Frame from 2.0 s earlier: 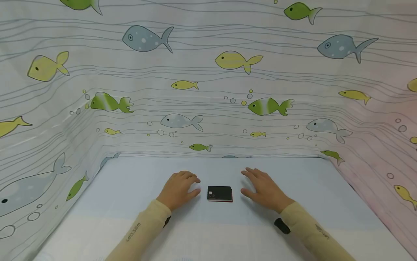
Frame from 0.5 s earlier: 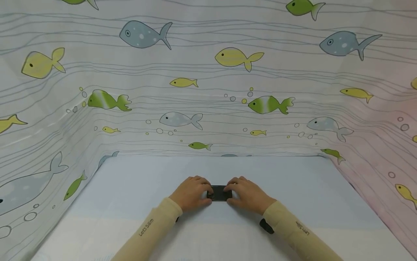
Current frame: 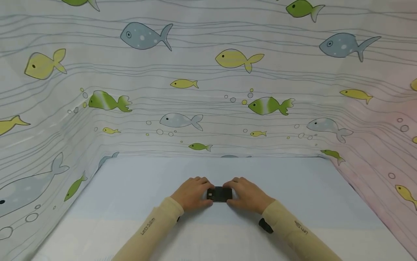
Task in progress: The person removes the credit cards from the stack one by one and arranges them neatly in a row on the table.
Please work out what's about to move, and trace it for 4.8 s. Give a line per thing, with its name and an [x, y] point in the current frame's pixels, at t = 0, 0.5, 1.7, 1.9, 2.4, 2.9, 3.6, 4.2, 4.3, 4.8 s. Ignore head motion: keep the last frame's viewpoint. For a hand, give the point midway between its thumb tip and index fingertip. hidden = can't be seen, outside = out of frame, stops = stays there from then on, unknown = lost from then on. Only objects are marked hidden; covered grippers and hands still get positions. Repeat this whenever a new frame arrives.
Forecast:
plain black credit card: [220, 194] [220, 196] [186, 206] [176, 203] [152, 204] [140, 210] [137, 215] stops
left hand: [209, 197] [210, 197] [177, 208] [167, 206] [143, 206] [130, 212] [128, 216] [129, 217] [128, 217] [136, 212]
right hand: [222, 196] [221, 199] [188, 209] [178, 206] [155, 208] [142, 214] [140, 217] [140, 218] [139, 218] [145, 209]

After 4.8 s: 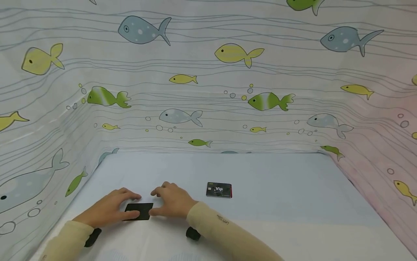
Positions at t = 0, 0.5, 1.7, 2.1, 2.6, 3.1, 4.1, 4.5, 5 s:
black VIP card with white lettering: [218, 189] [218, 189] [218, 189] [217, 189] [218, 188] [217, 188] [216, 189] [208, 191] [199, 193]
left hand: [136, 207] [153, 197] [203, 188] [208, 189] [209, 190] [209, 191] [206, 191] [199, 194] [188, 198]
right hand: [146, 205] [164, 198] [210, 188] [221, 189] [223, 192] [223, 192] [220, 193] [213, 195] [204, 197]

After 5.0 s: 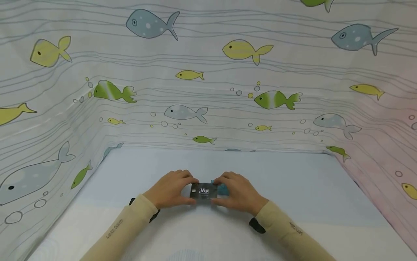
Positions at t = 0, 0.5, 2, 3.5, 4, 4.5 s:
black VIP card with white lettering: [204, 191] [191, 193] [171, 205] [178, 207] stops
left hand: [193, 195] [180, 195] [160, 208] [169, 201] [176, 198] [188, 194]
right hand: [209, 195] [195, 197] [176, 209] [181, 203] [192, 199] [206, 193]

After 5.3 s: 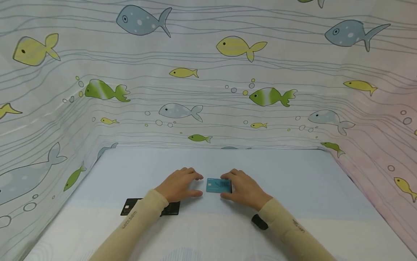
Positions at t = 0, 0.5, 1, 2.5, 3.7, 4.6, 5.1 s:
blue VIP card: [218, 186] [218, 186] [219, 185] [219, 185] [214, 188] [205, 195] [198, 202]
left hand: [198, 188] [205, 186] [208, 187] [209, 187] [204, 190] [193, 198] [186, 203]
right hand: [217, 188] [222, 187] [221, 188] [221, 189] [217, 191] [207, 198] [202, 204]

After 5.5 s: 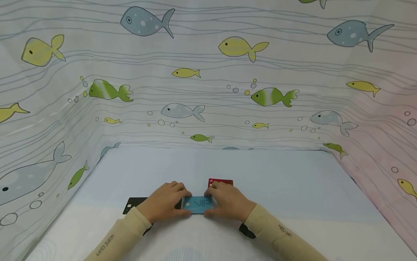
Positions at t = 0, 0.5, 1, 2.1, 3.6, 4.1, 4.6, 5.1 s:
left hand: [186, 207] [186, 207] [186, 208] [188, 199] [209, 187] stops
right hand: [201, 208] [201, 208] [201, 209] [208, 199] [223, 189] stops

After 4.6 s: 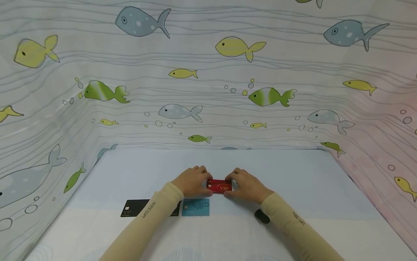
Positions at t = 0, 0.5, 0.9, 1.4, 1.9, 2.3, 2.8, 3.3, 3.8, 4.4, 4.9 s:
red VIP card: [220, 186] [220, 185] [221, 191] [222, 201] [225, 206] stops
left hand: [208, 187] [210, 187] [211, 193] [210, 203] [213, 208] [213, 208] [213, 208] [212, 205] [209, 191] [209, 186] [210, 186]
right hand: [221, 189] [223, 189] [225, 194] [226, 204] [229, 209] [229, 209] [229, 209] [229, 208] [228, 196] [223, 188] [221, 188]

